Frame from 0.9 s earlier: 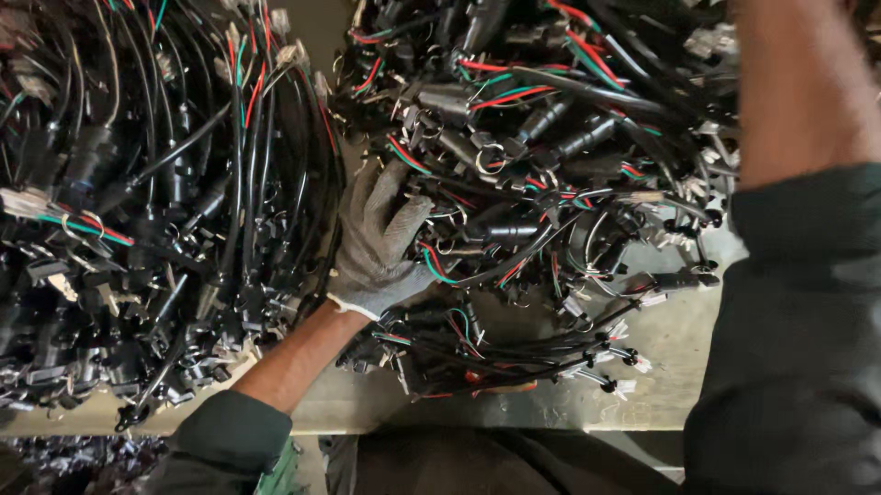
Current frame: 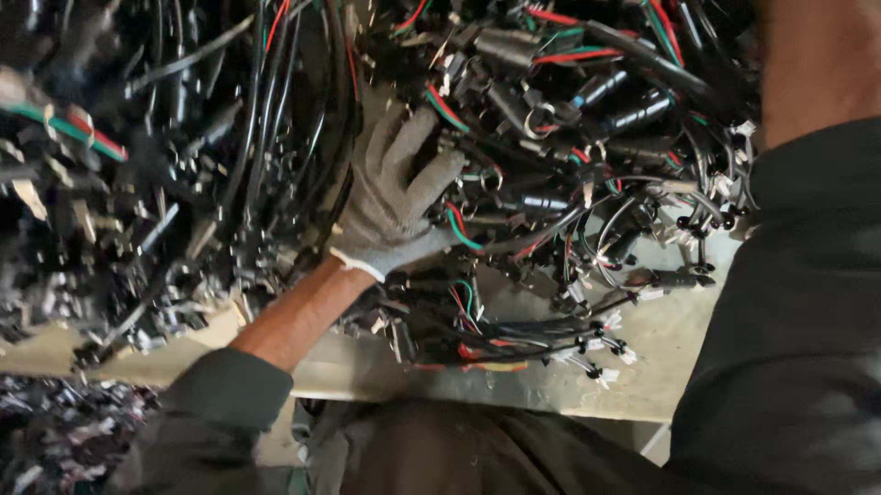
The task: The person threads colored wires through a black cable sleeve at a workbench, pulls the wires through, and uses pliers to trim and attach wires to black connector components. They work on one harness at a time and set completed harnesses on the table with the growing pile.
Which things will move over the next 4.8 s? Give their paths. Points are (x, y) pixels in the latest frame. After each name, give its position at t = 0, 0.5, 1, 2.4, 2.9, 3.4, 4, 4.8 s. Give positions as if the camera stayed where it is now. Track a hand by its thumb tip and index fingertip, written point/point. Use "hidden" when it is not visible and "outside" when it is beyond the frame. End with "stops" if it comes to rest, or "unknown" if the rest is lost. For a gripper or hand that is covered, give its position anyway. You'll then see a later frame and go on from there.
red and yellow pliers: (471, 360) (471, 360) (471, 360) (471, 360) (469, 372) (445, 396) (358, 355) (347, 344)
black sleeved key switch harness: hidden hidden hidden (516, 405) (516, 405) (516, 405) (477, 483) (383, 494)
left hand: (487, 217)/(489, 131) (468, 266)/(472, 208) (444, 406)/(454, 383) (419, 407)/(385, 396) (437, 400)/(460, 393) (414, 418)/(438, 407) (392, 483)/(384, 434) (393, 458)/(413, 429)

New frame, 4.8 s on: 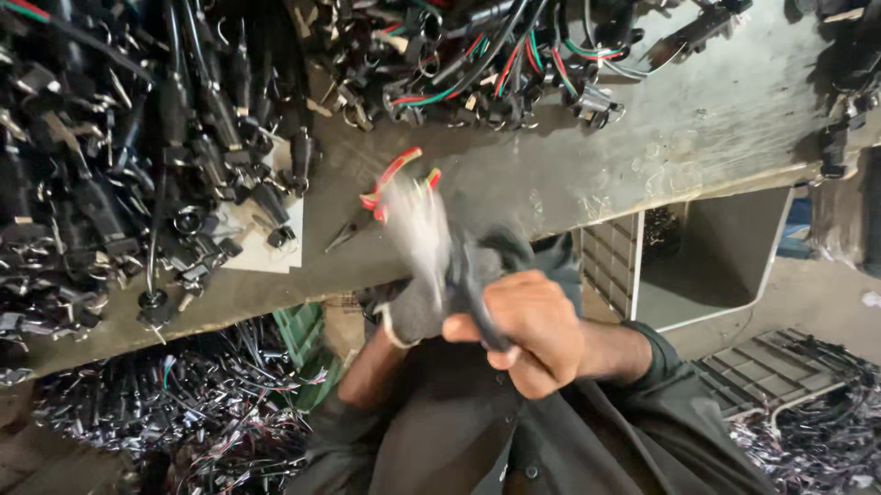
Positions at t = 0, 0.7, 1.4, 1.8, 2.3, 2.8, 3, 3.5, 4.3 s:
red and yellow pliers: (383, 201) (383, 201) (383, 201) (383, 201) (383, 201) (383, 201) (383, 201) (383, 201) (465, 248)
black sleeved key switch harness: (471, 292) (427, 268) (388, 247) (360, 249) (372, 248) (372, 305) (358, 262) (230, 229) (485, 186)
left hand: (466, 250)/(477, 226) (517, 391)/(518, 363) (450, 267)/(450, 252) (460, 250)/(415, 191) (468, 255)/(438, 214) (466, 330)/(470, 295) (449, 295)/(450, 285) (325, 274)/(331, 250) (419, 287)/(403, 249)
right hand: (482, 343)/(458, 322) (599, 419)/(532, 421) (456, 279)/(444, 235) (477, 246)/(474, 208) (488, 255)/(472, 238) (459, 310)/(452, 304) (457, 304)/(429, 290) (385, 261)/(374, 187) (433, 243)/(459, 219)

